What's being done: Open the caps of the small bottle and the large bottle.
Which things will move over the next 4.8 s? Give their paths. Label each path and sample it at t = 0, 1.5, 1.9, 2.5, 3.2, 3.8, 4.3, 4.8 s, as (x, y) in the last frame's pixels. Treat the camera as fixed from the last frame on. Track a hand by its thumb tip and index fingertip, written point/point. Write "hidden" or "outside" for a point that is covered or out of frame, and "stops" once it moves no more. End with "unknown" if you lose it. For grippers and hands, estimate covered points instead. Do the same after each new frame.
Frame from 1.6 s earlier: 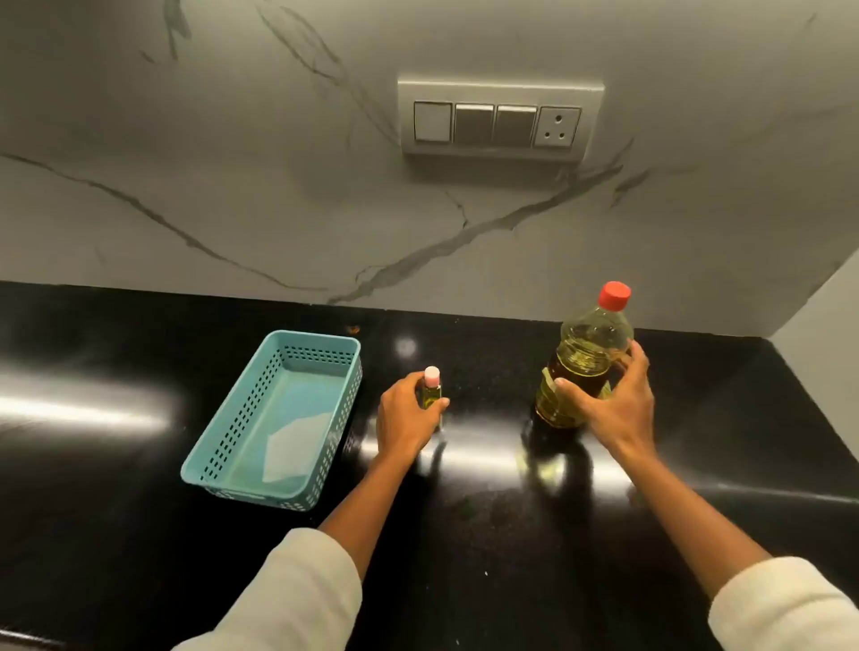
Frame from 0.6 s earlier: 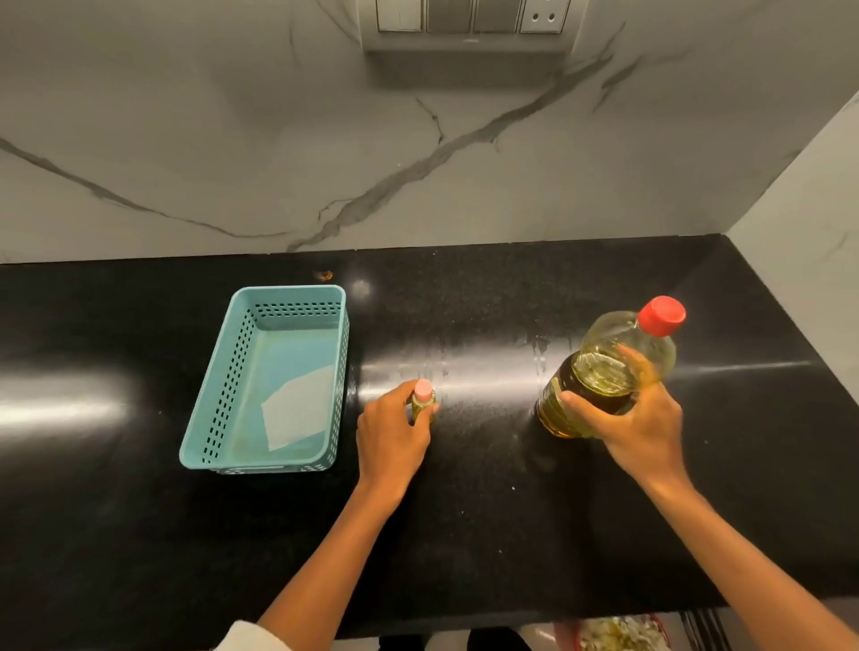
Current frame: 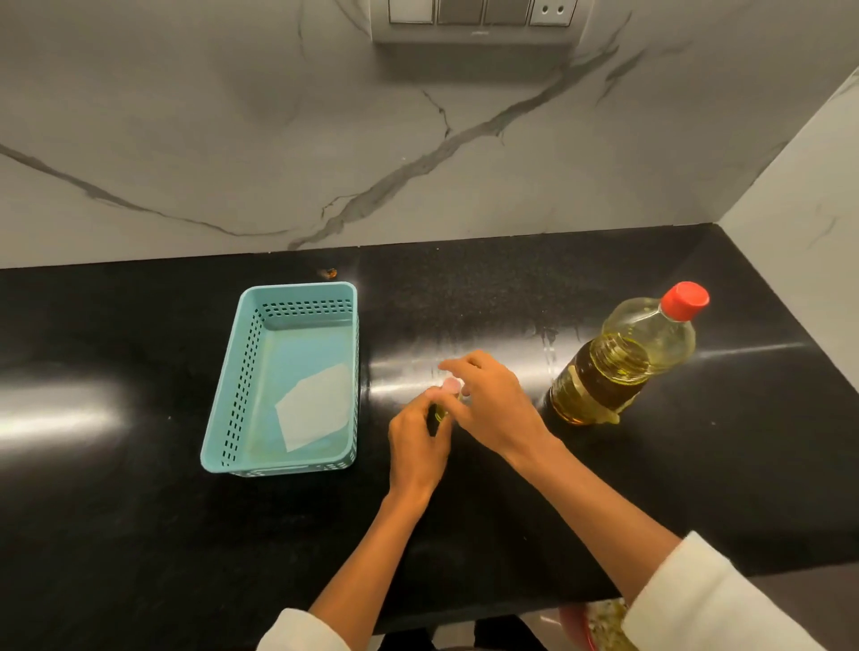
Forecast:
small pink cap: (451, 387) (458, 385) (455, 387) (456, 389) (456, 393) (486, 411) stops
left hand: (454, 414)/(455, 401) (455, 409)/(458, 395) (456, 410)/(458, 394) (456, 414)/(458, 398) (453, 417)/(456, 398) (454, 421)/(423, 369) (641, 339)/(612, 284) (681, 349)/(640, 299)
right hand: (437, 386)/(442, 367) (447, 395)/(441, 369) (447, 398)/(436, 371) (443, 392)/(443, 378) (450, 393)/(445, 399) (477, 417)/(484, 383) (713, 273)/(724, 257) (691, 308)/(679, 295)

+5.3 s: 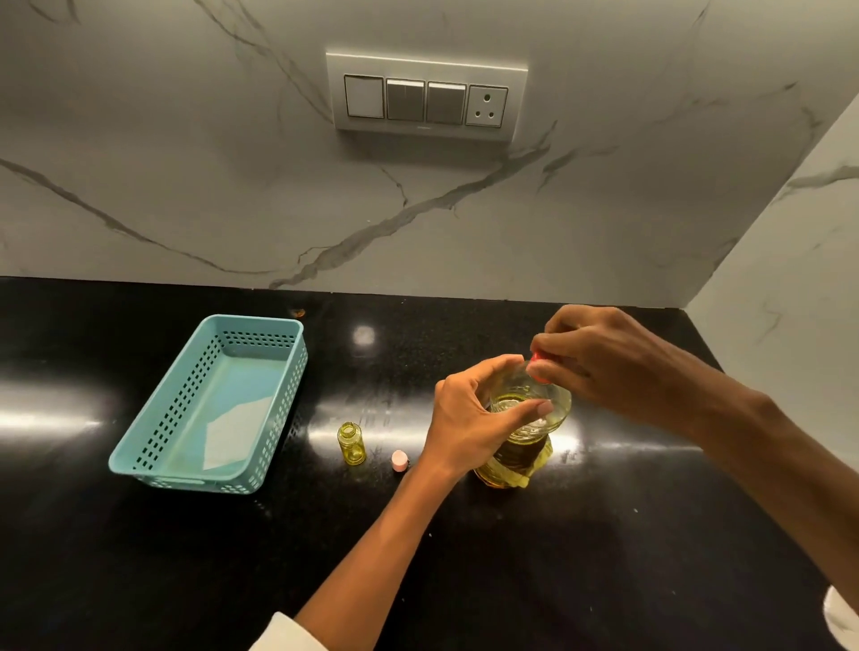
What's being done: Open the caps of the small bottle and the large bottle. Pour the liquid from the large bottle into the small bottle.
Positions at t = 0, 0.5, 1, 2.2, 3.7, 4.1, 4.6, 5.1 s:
small glass bottle: (352, 444) (352, 444) (352, 444) (352, 444) (352, 444) (352, 444) (375, 349) (402, 351)
large plastic oil bottle: (521, 423) (523, 424) (523, 425) (523, 426) (514, 422) (515, 421) (496, 380) (522, 371)
red bottle cap: (540, 360) (540, 360) (541, 358) (545, 364) (567, 477) (558, 473) (546, 468) (531, 461)
left hand: (544, 410)/(520, 361) (547, 412)/(524, 359) (545, 410)/(524, 359) (544, 412)/(529, 358) (371, 474)/(353, 438) (360, 457)/(333, 426) (390, 361)/(381, 343) (417, 360)/(408, 330)
right hand: (538, 381)/(537, 372) (533, 386)/(530, 366) (542, 386)/(534, 359) (544, 394)/(520, 356) (545, 490)/(565, 440) (480, 421)/(530, 387) (454, 381)/(494, 346) (471, 394)/(499, 337)

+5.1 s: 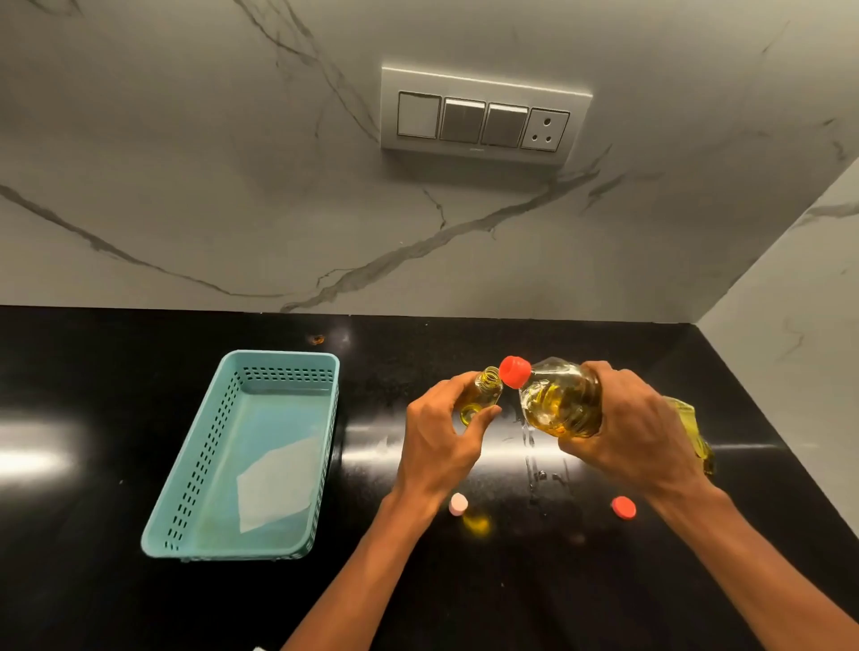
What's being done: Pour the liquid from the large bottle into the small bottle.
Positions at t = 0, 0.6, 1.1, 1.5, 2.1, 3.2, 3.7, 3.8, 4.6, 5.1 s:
small glass bottle: (479, 396) (477, 415) (474, 415) (474, 411) (475, 413) (481, 417) stops
large plastic oil bottle: (607, 413) (629, 404) (633, 396) (636, 388) (639, 387) (649, 391) stops
left hand: (501, 408)/(486, 374) (499, 427)/(486, 391) (498, 425)/(486, 393) (498, 423)/(483, 388) (499, 422)/(483, 391) (507, 426)/(493, 399) stops
right hand: (556, 440)/(583, 379) (592, 457)/(600, 373) (602, 455)/(602, 368) (604, 449)/(600, 358) (607, 451)/(600, 359) (616, 459)/(610, 365) (615, 462)/(609, 367) (614, 462)/(608, 367) (614, 460)/(608, 366) (606, 457)/(598, 365)

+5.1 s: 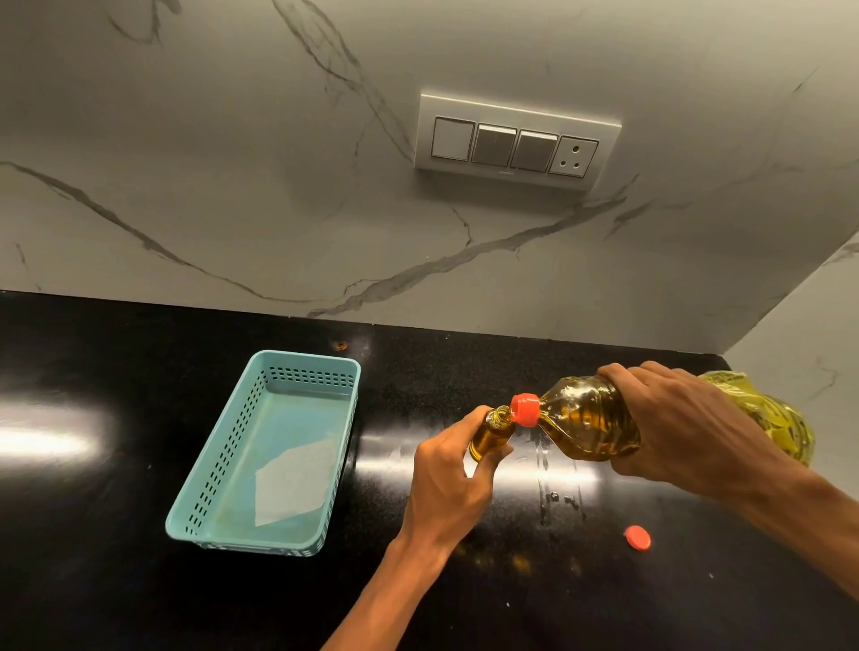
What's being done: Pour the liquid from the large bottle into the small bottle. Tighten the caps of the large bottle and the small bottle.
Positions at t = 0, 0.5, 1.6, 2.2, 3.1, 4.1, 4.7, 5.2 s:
small glass bottle: (491, 432) (484, 419) (409, 491) stops
large plastic oil bottle: (663, 419) (591, 479) (606, 486) stops
red bottle cap: (638, 538) (638, 538) (638, 538) (692, 535) (714, 461) (690, 437) (701, 441) (707, 447)
left hand: (517, 445)/(502, 414) (507, 433)/(489, 397) (445, 506)/(417, 452) (673, 494)/(626, 421) (685, 491)/(636, 419) (681, 480)/(649, 425) (681, 480)/(656, 427) (679, 481)/(639, 420)
right hand: (620, 480)/(615, 387) (551, 498)/(570, 438) (631, 542)/(657, 504) (662, 516)/(657, 500) (682, 463)/(654, 428) (633, 432)/(678, 442) (647, 420)/(661, 425) (660, 437)/(651, 416)

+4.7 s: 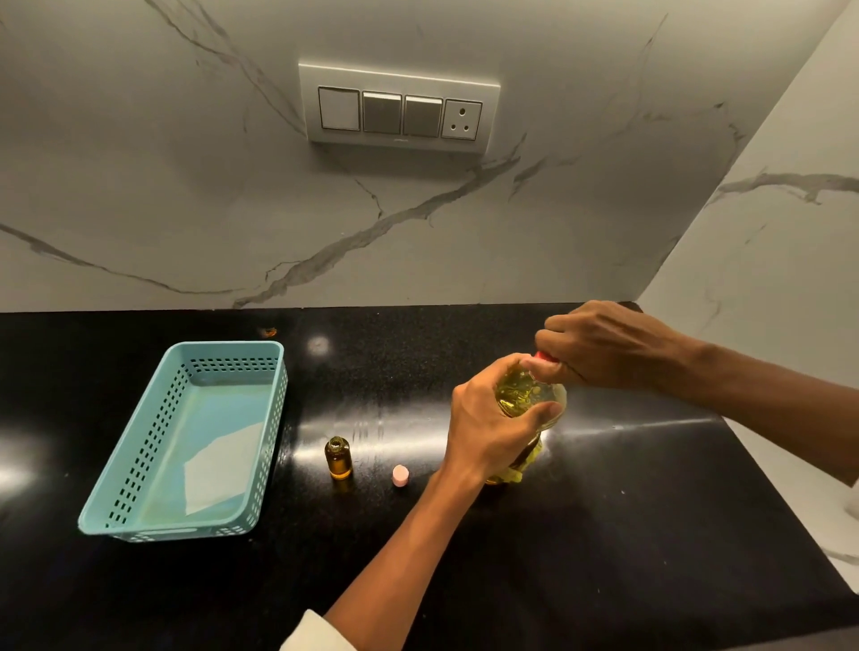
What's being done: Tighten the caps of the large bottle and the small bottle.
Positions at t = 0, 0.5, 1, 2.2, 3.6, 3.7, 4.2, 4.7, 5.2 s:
large plastic oil bottle: (521, 420) (519, 421) (517, 420) (520, 418) (523, 413) (522, 412) (516, 410) (515, 398) (501, 329)
red bottle cap: (545, 356) (544, 358) (541, 364) hidden hidden hidden (537, 356) (538, 342) (523, 265)
left hand: (561, 402)/(540, 360) (560, 404)/(528, 356) (559, 402)/(529, 357) (565, 402)/(533, 354) (564, 396)/(536, 351) (564, 399)/(536, 353) (562, 402)/(523, 350) (510, 392)/(481, 347) (396, 463)/(393, 447)
right hand: (522, 351)/(546, 358) (530, 363)/(536, 350) (521, 358)/(540, 341) (505, 344)/(566, 368) (521, 333)/(565, 363) (531, 328)/(566, 357) (604, 401)/(563, 421) (477, 439)/(520, 405) (480, 359)/(518, 326)

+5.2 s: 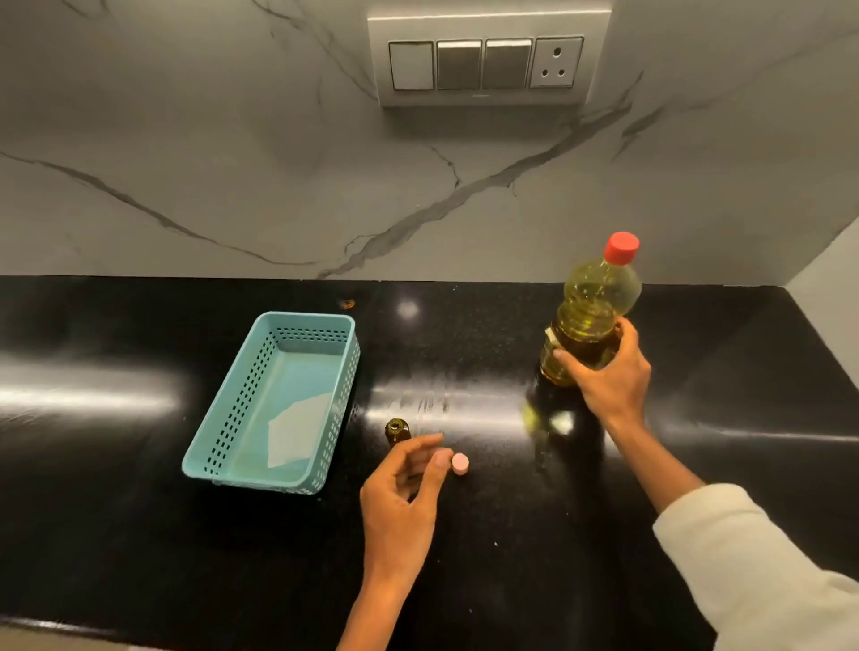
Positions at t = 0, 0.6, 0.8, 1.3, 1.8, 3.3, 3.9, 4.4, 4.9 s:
small glass bottle: (397, 434) (397, 434) (397, 434) (387, 437) (384, 441) (379, 440) (386, 443) (392, 447) (382, 446)
small pink cap: (460, 464) (460, 464) (443, 451) (398, 418) (389, 423) stops
large plastic oil bottle: (588, 317) (586, 299) stops
red bottle cap: (621, 244) (619, 223) stops
left hand: (447, 461)/(446, 442) (393, 454)/(366, 416) (400, 453)/(375, 409) (408, 441)/(400, 412) (402, 436)/(402, 422) (402, 439)/(401, 429) (404, 442)/(405, 418) (401, 446)/(403, 439) (341, 427)/(340, 396)
right hand: (558, 351)/(610, 316) (458, 470)/(454, 439) (452, 479)/(441, 457) (395, 425)/(393, 409) (375, 430)/(392, 426) (381, 429)/(405, 424) (378, 430)/(405, 418) (417, 440)/(418, 441) (354, 383)/(384, 399)

